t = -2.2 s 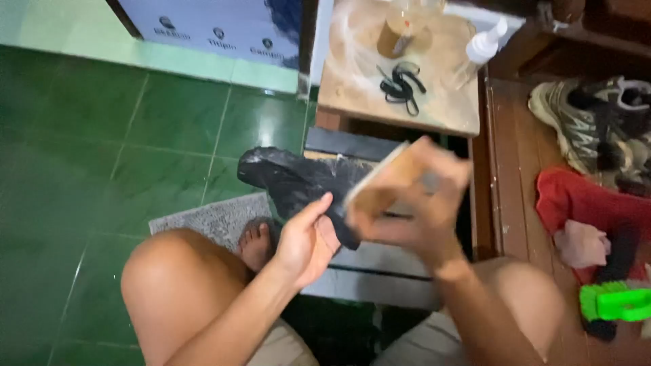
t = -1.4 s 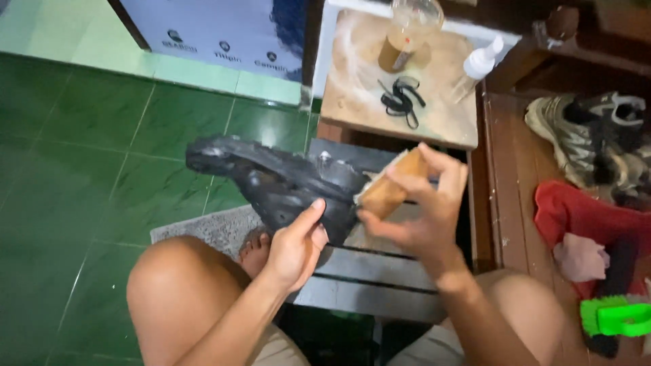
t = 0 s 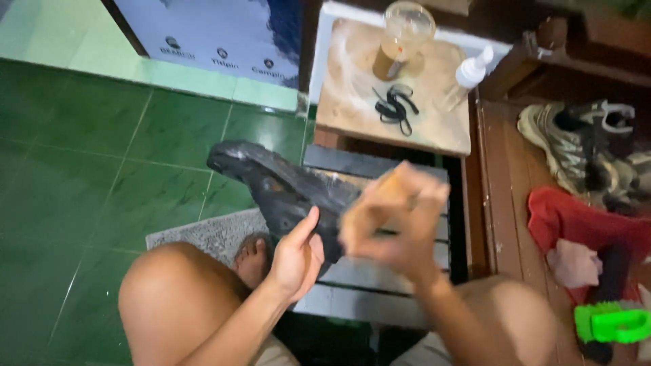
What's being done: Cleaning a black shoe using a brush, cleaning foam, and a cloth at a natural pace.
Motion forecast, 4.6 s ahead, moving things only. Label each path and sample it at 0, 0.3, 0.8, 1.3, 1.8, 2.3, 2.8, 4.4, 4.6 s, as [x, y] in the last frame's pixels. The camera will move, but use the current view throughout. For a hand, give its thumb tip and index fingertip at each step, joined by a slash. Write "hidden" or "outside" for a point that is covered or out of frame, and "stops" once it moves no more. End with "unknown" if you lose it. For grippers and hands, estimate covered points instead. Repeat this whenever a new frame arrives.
black shoe: [285, 195] [295, 199] [290, 194] [290, 195] [293, 197] [249, 204] [246, 198] [291, 197] [296, 197]
wooden shoe brush: [378, 201] [388, 190] [345, 242] [376, 201] [357, 225] [357, 205] [365, 195] [356, 212] [361, 211]
left hand: [315, 212]/[331, 209] [306, 202]/[333, 191] [311, 206]/[324, 229] [306, 200]/[340, 191] [299, 206]/[314, 254] [307, 218]/[300, 194] [306, 215]/[304, 192] [306, 203]/[316, 218] [318, 212]/[321, 238]
right hand: [339, 233]/[361, 206] [355, 216]/[385, 177] [319, 270]/[332, 237] [331, 222]/[351, 215] [329, 253]/[360, 213] [349, 224]/[378, 208] [353, 198]/[379, 199] [329, 243]/[358, 208] [332, 247]/[360, 222]

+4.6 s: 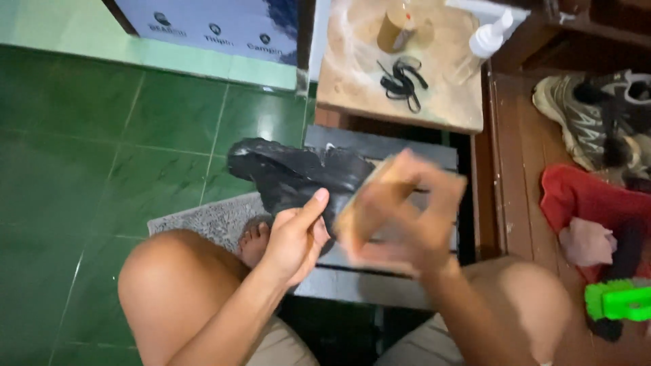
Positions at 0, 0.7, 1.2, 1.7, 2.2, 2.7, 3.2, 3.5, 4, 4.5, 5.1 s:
black shoe: [300, 181] [346, 208] [341, 209] [332, 249] [330, 219] [335, 201] [339, 222] [336, 228] [336, 221] [336, 233] [350, 210]
wooden shoe brush: [371, 198] [463, 160] [371, 242] [368, 225] [344, 239] [324, 245] [373, 206] [373, 203] [330, 243] [370, 200] [338, 243]
left hand: [324, 197]/[327, 225] [344, 244]/[342, 232] [348, 242]/[357, 235] [324, 266]/[331, 261] [320, 206]/[322, 221] [323, 202]/[317, 220] [331, 215]/[323, 232] [333, 208]/[324, 227] [317, 189]/[320, 228] [313, 171]/[338, 226] [330, 206]/[337, 224]
right hand: [339, 236]/[370, 210] [465, 171]/[481, 135] [368, 276]/[365, 207] [354, 256]/[368, 197] [327, 263]/[344, 219] [308, 276]/[319, 227] [356, 223]/[374, 198] [356, 222]/[376, 186] [321, 262]/[333, 226] [335, 233]/[370, 204] [317, 265]/[349, 231]

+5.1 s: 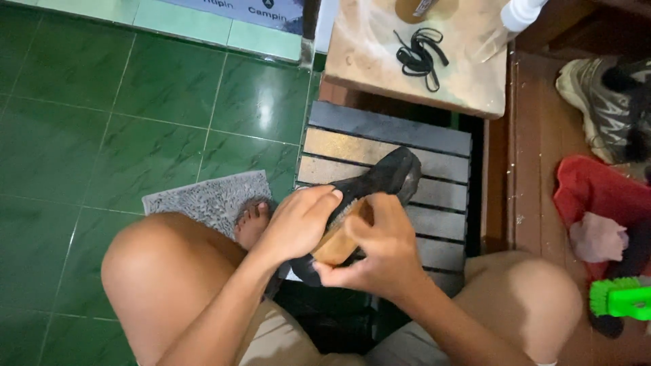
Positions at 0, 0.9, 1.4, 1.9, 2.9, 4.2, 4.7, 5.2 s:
black shoe: [356, 198] [341, 204] [355, 198] [362, 198] [344, 196] [351, 186] [340, 187] [360, 192]
wooden shoe brush: [343, 234] [374, 189] [432, 152] [416, 174] [383, 195] [355, 224] [379, 178] [444, 142]
left hand: [335, 193]/[342, 212] [325, 188]/[339, 206] [346, 203]/[330, 183] [355, 227]/[329, 183] [351, 205]/[334, 180] [331, 177]/[321, 188] [323, 173]/[319, 186] [361, 222]/[335, 179]
right hand: [319, 256]/[355, 222] [350, 217]/[371, 188] [413, 163]/[431, 150] [405, 185]/[425, 164] [367, 214]/[377, 186] [336, 256]/[343, 228] [351, 227]/[360, 189] [417, 152]/[441, 131]

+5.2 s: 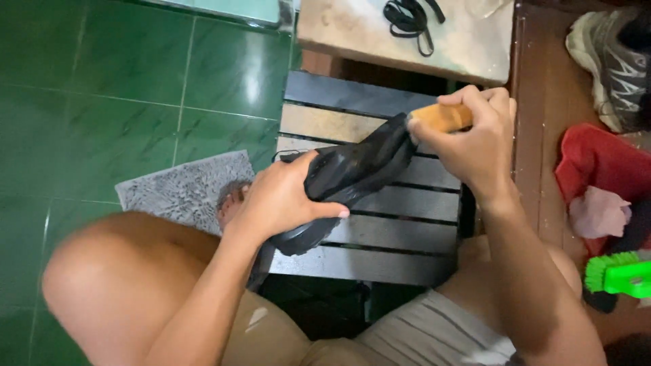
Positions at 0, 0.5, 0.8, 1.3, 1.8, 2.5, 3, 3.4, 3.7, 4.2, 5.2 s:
black shoe: [346, 178] [353, 183] [352, 183] [357, 190] [349, 176] [329, 156] [335, 166] [333, 157] [339, 162] [341, 166] [328, 159]
wooden shoe brush: [440, 119] [434, 127] [439, 121] [435, 125] [430, 120] [408, 122] [391, 119] [368, 159] [389, 127] [384, 140] [386, 132]
left hand: [346, 214]/[318, 163] [343, 220]/[323, 176] [340, 222]/[318, 184] [339, 231]/[330, 191] [333, 221]/[322, 183] [324, 184]/[330, 170] [334, 215]/[358, 165] [340, 218]/[363, 182] [351, 217]/[369, 169] [349, 212]/[366, 164] [327, 214]/[352, 162]
right hand: [410, 130]/[437, 105] [427, 124]/[433, 105] [435, 116]/[436, 112] [407, 142]/[434, 129] [419, 120]/[428, 122] [376, 138]/[410, 103] [368, 132]/[398, 104] [352, 170]/[372, 150] [367, 140]/[397, 125] [364, 154]/[399, 138] [362, 148]/[395, 136]

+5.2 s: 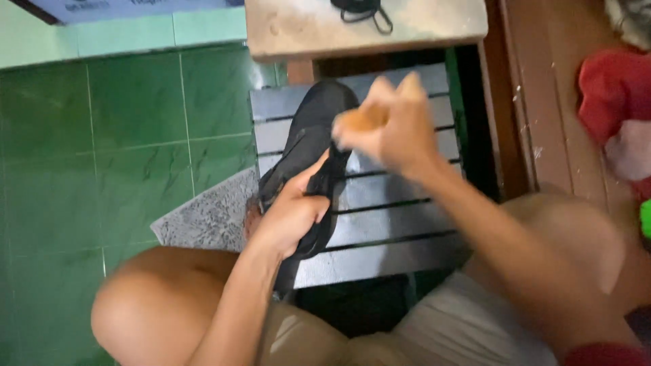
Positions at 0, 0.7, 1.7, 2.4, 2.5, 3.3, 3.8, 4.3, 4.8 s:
black shoe: [310, 163] [307, 161] [309, 159] [312, 165] [311, 158] [317, 166] [312, 162] [320, 163] [324, 181]
wooden shoe brush: [361, 120] [350, 130] [345, 133] [336, 148] [315, 195] [395, 97] [388, 101] [401, 76] [385, 97]
left hand: [320, 217]/[337, 159] [316, 230]/[337, 179] [242, 148]/[336, 145] [233, 154]/[344, 163] [224, 158]/[343, 161] [253, 168]/[341, 165] [295, 190]/[322, 166] [320, 190]/[336, 176] [318, 175]/[329, 173]
right hand: [341, 142]/[371, 122] [327, 162]/[352, 129] [316, 165]/[342, 127] [309, 186]/[322, 147] [302, 223]/[308, 178] [368, 114]/[400, 77] [361, 118]/[392, 83] [420, 58]/[389, 61] [366, 114]/[386, 84]

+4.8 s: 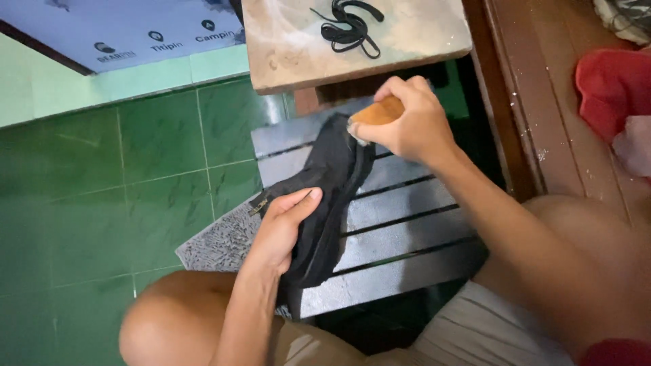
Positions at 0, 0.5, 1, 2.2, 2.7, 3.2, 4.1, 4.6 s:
black shoe: [325, 198] [329, 208] [335, 210] [335, 203] [326, 205] [316, 203] [309, 218] [327, 212]
wooden shoe brush: [376, 116] [400, 98] [380, 125] [389, 112] [387, 113] [396, 106] [404, 108] [382, 143]
left hand: [319, 193]/[330, 191] [322, 196]/[329, 198] [328, 199]/[335, 204] [324, 198]/[330, 200] [309, 187]/[317, 195] [303, 237]/[274, 168] [251, 317]/[235, 177] [282, 340]/[272, 172]
right hand: [360, 133]/[376, 104] [376, 107]/[398, 91] [364, 120]/[380, 115] [373, 111]/[389, 114] [369, 125]/[390, 111] [378, 115]/[400, 98] [392, 129]/[403, 69] [351, 163]/[382, 109]

